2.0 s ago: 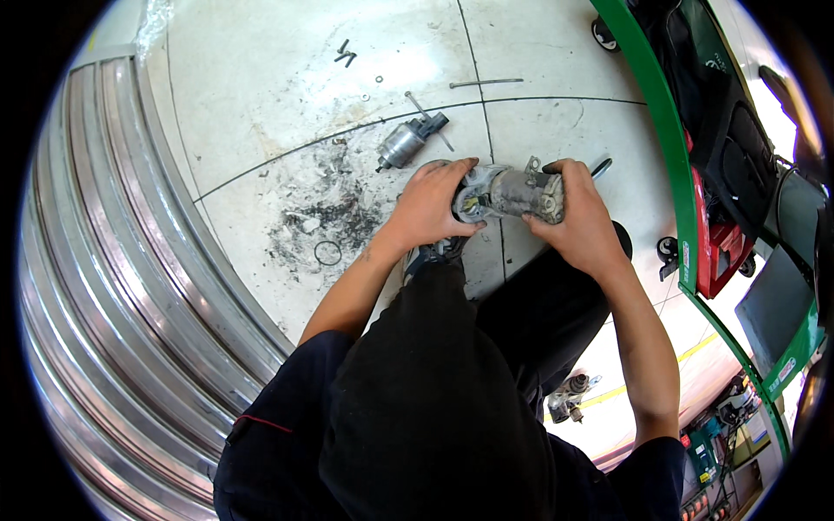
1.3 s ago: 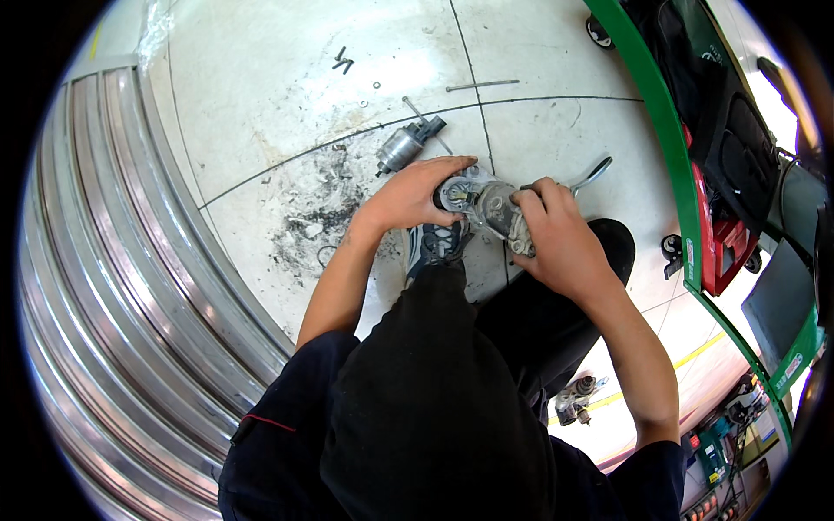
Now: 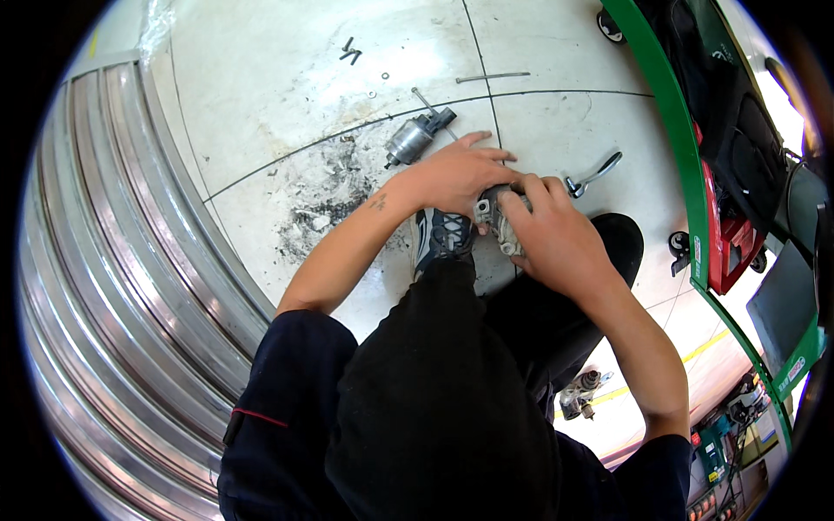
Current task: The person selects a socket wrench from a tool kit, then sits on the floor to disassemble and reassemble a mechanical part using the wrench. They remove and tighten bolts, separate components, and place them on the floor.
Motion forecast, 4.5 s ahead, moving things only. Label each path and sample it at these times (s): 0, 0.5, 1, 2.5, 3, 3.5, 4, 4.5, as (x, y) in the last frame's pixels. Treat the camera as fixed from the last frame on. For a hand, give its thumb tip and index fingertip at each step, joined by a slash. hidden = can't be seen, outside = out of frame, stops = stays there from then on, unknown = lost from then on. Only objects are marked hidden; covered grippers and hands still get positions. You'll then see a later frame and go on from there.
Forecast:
grey metal starter motor: (503, 218) (509, 203) (494, 224) (491, 243) stops
long thin bolt: (493, 76) (493, 76) hidden (516, 227) stops
left hand: (480, 210)/(516, 179) (479, 217)/(517, 172) (472, 210)/(507, 180) (457, 233)/(496, 209) (459, 238)/(499, 212) stops
right hand: (518, 243)/(508, 201) (500, 76)/(499, 52) (570, 152)/(580, 139) (534, 257)/(528, 232) (528, 235)/(513, 218) (529, 232)/(517, 217) (531, 229)/(516, 213) (528, 281)/(524, 264)

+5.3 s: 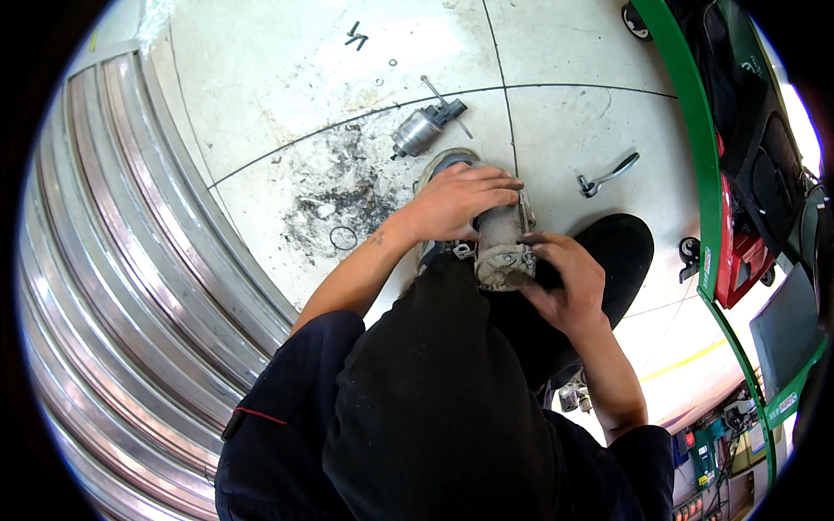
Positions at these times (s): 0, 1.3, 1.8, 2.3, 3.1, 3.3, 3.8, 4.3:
grey metal starter motor: (502, 236) (506, 231) (523, 212) (525, 172) (547, 162) (539, 173) (517, 190) (536, 179)
long thin bolt: (524, 219) (528, 207) (532, 179) (536, 132) (584, 128) (569, 134) (544, 157) (566, 138)
long thin bolt: (447, 107) (447, 107) (514, 152) (607, 236) (590, 202) (564, 209) (512, 237) (528, 217)
left hand: (473, 234)/(511, 198) (479, 228)/(516, 187) (505, 206)/(517, 167) (514, 207)/(511, 142) (530, 204)/(529, 145) (525, 216)/(521, 154) (498, 225)/(515, 161) (508, 215)/(524, 157)
right hand: (519, 275)/(531, 252) (455, 91)/(482, 88) (542, 41)/(551, 34) (626, 245)/(666, 231) (600, 200)/(621, 166) (581, 205)/(599, 168) (528, 232)/(517, 207) (555, 234)/(550, 207)

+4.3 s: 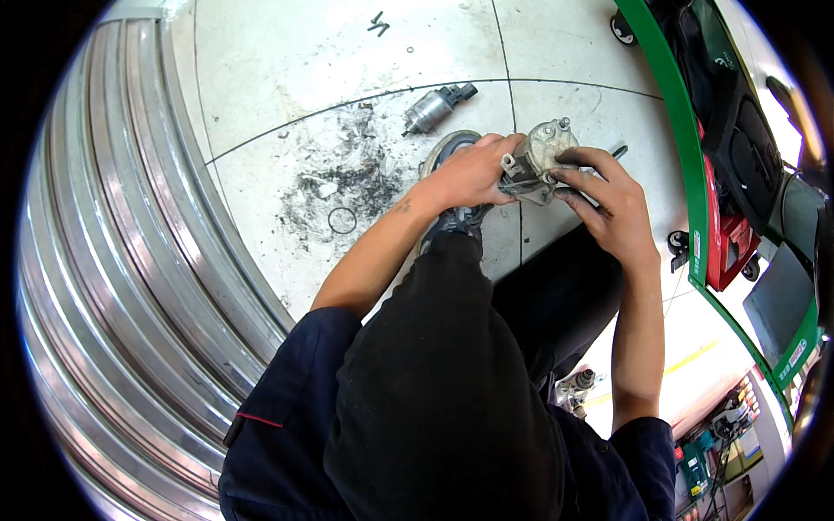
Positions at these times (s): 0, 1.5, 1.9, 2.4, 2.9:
grey metal starter motor: (537, 162) (542, 170) (547, 172) (561, 193) (562, 199)
long thin bolt: (564, 124) (572, 139) (576, 139) (592, 169) (593, 175)
long thin bolt: (537, 184) (541, 194) (544, 195) (563, 218) (559, 224)
left hand: (511, 197)/(526, 141) (511, 203)/(526, 144) (515, 203)/(530, 147) (525, 214)/(546, 165) (525, 217)/(547, 167)
right hand: (563, 198)/(559, 169) (566, 203)/(568, 185) (572, 204)/(578, 188) (595, 235)/(602, 227) (591, 241)/(596, 227)

